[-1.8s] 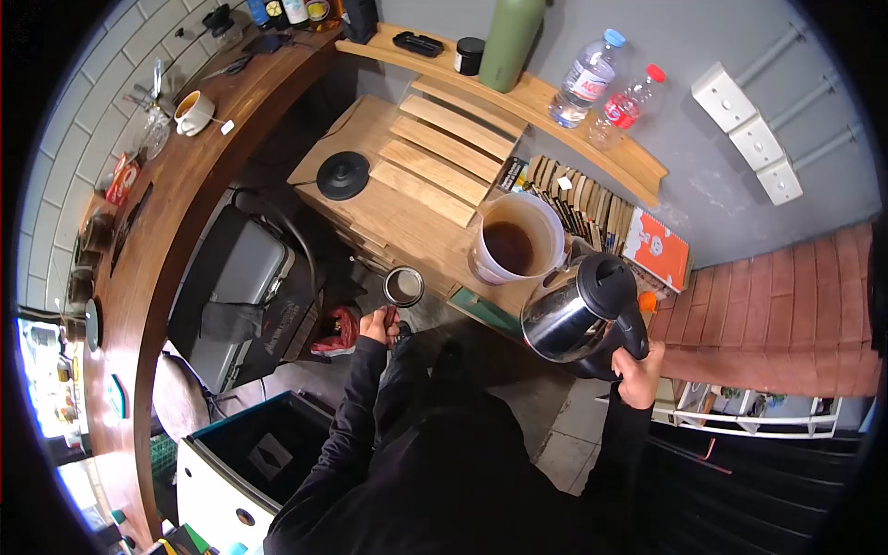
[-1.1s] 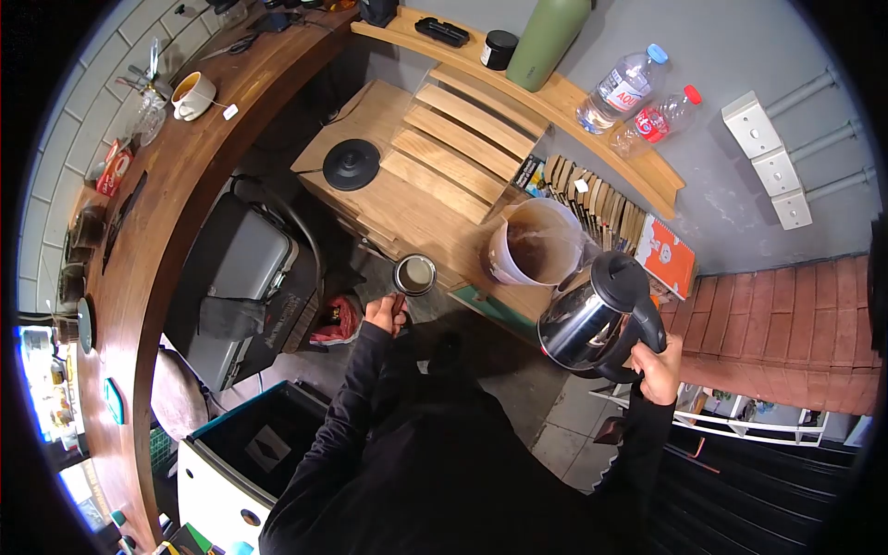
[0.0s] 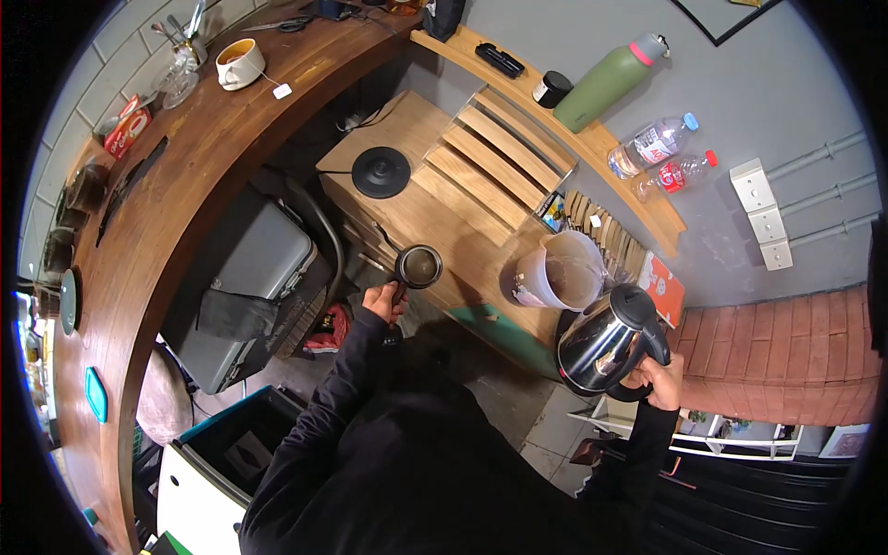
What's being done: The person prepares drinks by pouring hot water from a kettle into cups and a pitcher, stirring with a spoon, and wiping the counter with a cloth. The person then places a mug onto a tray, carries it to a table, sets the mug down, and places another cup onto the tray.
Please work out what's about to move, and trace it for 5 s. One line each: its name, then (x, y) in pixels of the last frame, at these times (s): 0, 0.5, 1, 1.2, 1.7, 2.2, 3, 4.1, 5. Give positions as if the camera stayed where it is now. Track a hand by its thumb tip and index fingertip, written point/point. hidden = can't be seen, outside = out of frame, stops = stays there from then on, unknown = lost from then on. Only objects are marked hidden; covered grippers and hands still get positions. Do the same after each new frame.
steel electric kettle with black lid and handle: (610, 340) (606, 343) (606, 345) (605, 345) (603, 345) (603, 347) (600, 346) (624, 349) (647, 331)
small black gooseneck pot with wooden handle: (419, 266) (430, 261) (435, 262) (436, 263) (433, 263) (433, 263) (430, 263) (438, 243) (443, 229)
left hand: (391, 278)/(403, 298) (402, 269)/(411, 290) (408, 269)/(416, 290) (408, 272)/(417, 291) (406, 270)/(415, 291) (404, 272)/(414, 291) (402, 270)/(411, 291) (416, 251)/(420, 263) (420, 228)/(425, 240)
right hand: (644, 360)/(646, 362) (640, 365)/(641, 366) (640, 366)/(641, 369) (639, 365)/(641, 368) (637, 364)/(639, 368) (635, 364)/(639, 368) (630, 364)/(635, 370) (648, 395)/(647, 399) (678, 384)/(676, 391)

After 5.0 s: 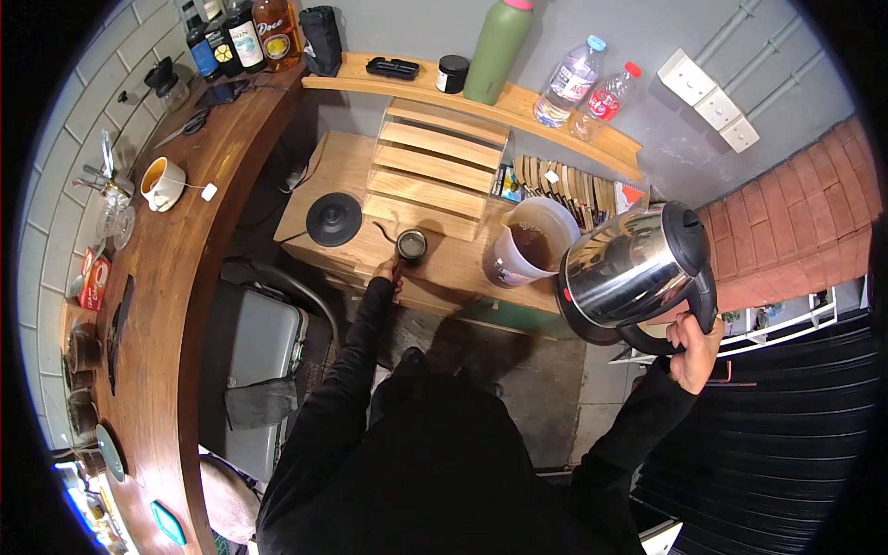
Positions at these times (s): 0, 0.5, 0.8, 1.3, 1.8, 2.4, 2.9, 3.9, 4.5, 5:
steel electric kettle with black lid and handle: (634, 269) (623, 251) (613, 258) (578, 278) (499, 336) (385, 385) (360, 402) (395, 404) (417, 396) (416, 392)
dark grey cloth with green lining: (261, 402) (261, 402) (261, 402) (261, 402) (261, 402) (256, 392) (303, 392) (332, 365) (357, 361) (349, 373)
left hand: (390, 255)/(400, 264) (383, 302)/(390, 306) (376, 336)/(381, 336) (386, 435)/(388, 430) (264, 433)/(261, 436) (237, 392)/(238, 385) (318, 439)/(311, 383) (330, 365)/(374, 341) (345, 365)/(383, 352) (341, 369)/(392, 344)
right hand: (686, 309)/(686, 316) (674, 291)/(674, 292) (668, 288)/(666, 286) (643, 284)/(643, 278) (585, 341)/(588, 345) (482, 413)/(481, 418) (462, 437)/(455, 440) (499, 440)/(499, 444) (519, 426)/(520, 431) (524, 425)/(519, 427)

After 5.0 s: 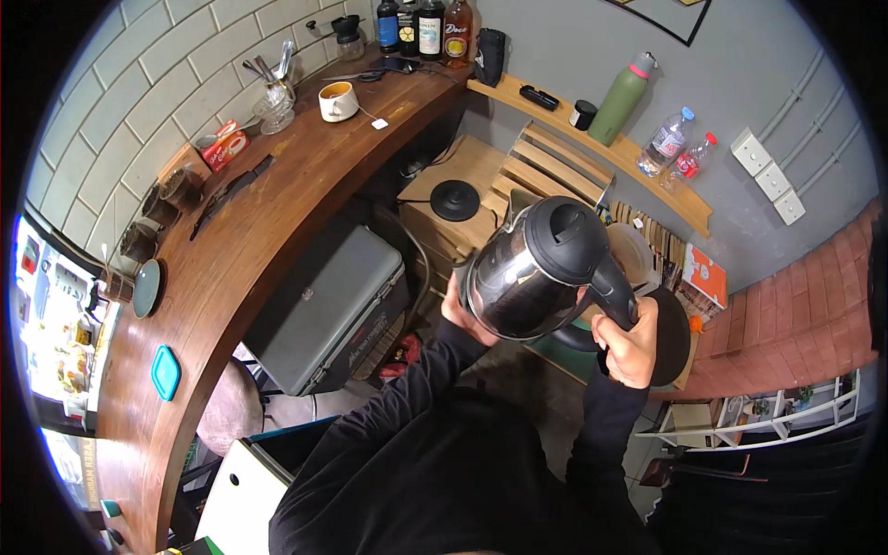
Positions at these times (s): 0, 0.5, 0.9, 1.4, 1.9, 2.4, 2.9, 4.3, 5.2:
steel electric kettle with black lid and handle: (534, 269) (555, 269) (552, 270) (555, 260) (549, 260) (559, 258) (571, 261) (543, 298) (436, 298)
dark grey cloth with green lining: (462, 277) (510, 346) (470, 292) (521, 335) (497, 298) (474, 263) (496, 267) (478, 296) (392, 305)
left hand: (457, 271)/(506, 265) (476, 275)/(511, 281) (472, 289)/(497, 287) (480, 299)/(506, 303) (494, 252)/(525, 239) (472, 258)/(487, 258) (516, 295)/(516, 270) (475, 287)/(509, 282) (386, 300)/(406, 300)
right hand: (601, 320)/(598, 318) (618, 310)/(616, 318) (605, 316)/(606, 321) (604, 310)/(610, 316) (603, 311)/(605, 308) (619, 303)/(620, 303) (618, 309)/(621, 312) (599, 346)/(595, 342) (494, 331)/(489, 325)

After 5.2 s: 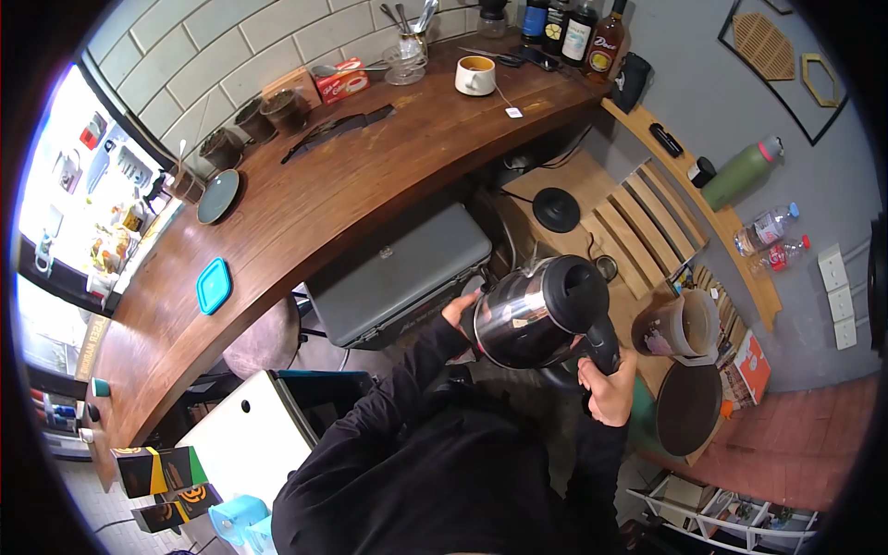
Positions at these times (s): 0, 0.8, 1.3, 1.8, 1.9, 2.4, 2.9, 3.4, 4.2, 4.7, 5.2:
steel electric kettle with black lid and handle: (538, 312) (627, 352) (637, 339) (635, 319) (639, 316) (645, 296) (645, 295) (648, 291) (639, 287) (647, 298) (651, 305)
small black gooseneck pot with wooden handle: (604, 269) (604, 269) (604, 269) (609, 264) (612, 259) (622, 243) (614, 243) (610, 241) (594, 240) (607, 249) (611, 258)
dark grey cloth with green lining: (473, 294) (402, 263) (387, 271) stops
left hand: (472, 289)/(492, 296) (414, 250)/(407, 242) (564, 275)/(563, 290) (582, 270)/(583, 285) (585, 266)/(585, 281) (593, 255)/(593, 271) (588, 260)/(590, 276) (590, 261)/(589, 276) (580, 249)/(582, 266) (593, 253)/(596, 273) (596, 262)/(598, 279)
right hand: (581, 362)/(579, 355) (639, 398)/(640, 406) (647, 383)/(650, 388) (647, 351)/(649, 349) (651, 347)/(653, 344) (666, 325)/(667, 324) (668, 313)/(667, 308) (673, 302)/(670, 301) (666, 291)/(669, 291) (673, 304)/(677, 306) (675, 313)/(680, 315)

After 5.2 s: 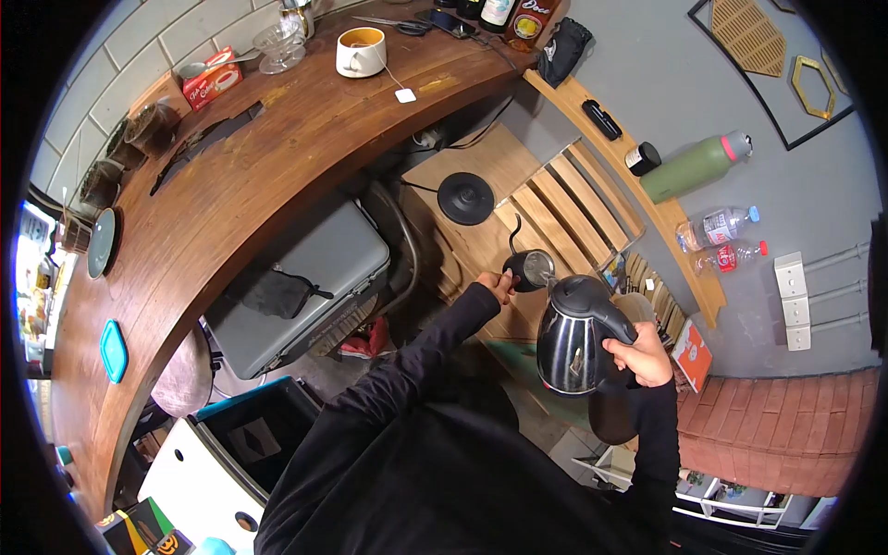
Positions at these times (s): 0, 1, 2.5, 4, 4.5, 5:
steel electric kettle with black lid and handle: (576, 333) (573, 331) (564, 324) (593, 299) (597, 294) (602, 298)
small black gooseneck pot with wooden handle: (529, 271) (528, 268) (526, 264) (514, 255) (507, 248) (520, 264)
left hand: (511, 270)/(514, 286) (509, 268)/(513, 286) (503, 260)/(507, 284) (492, 257)/(496, 274) (485, 250)/(487, 269) (500, 263)/(499, 279)
right hand: (606, 343)/(611, 345) (601, 341)/(604, 341) (591, 340)/(596, 346) (623, 334)/(624, 337) (627, 329)/(627, 335) (624, 336)/(625, 334)

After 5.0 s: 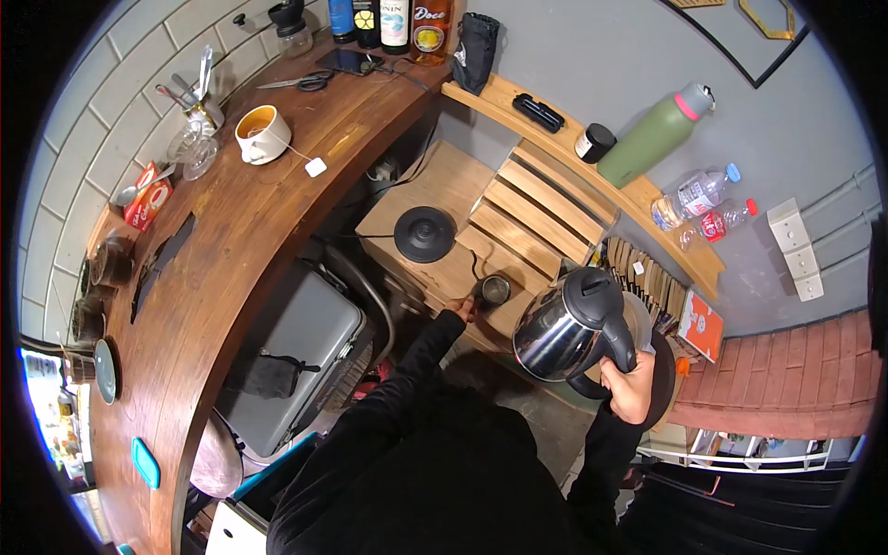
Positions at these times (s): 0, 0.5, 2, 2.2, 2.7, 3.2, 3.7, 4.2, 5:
steel electric kettle with black lid and handle: (570, 325) (570, 326) (346, 373) (333, 386) (366, 346) (406, 257) (416, 214) (421, 217) (429, 216)
left hand: (471, 293)/(475, 310) (483, 300)/(487, 311) (299, 429)/(305, 419) (295, 442)/(301, 432) (308, 404)/(315, 394) (326, 383)/(334, 374) (336, 374)/(345, 366) (336, 369)/(344, 360) (392, 347)/(403, 344)
right hand: (602, 360)/(602, 359) (604, 364)/(604, 369) (412, 366)/(418, 356) (398, 379)/(404, 375) (415, 359)/(425, 358) (437, 273)/(444, 277) (439, 228)/(443, 230) (444, 233)/(447, 233) (511, 314)/(522, 305)

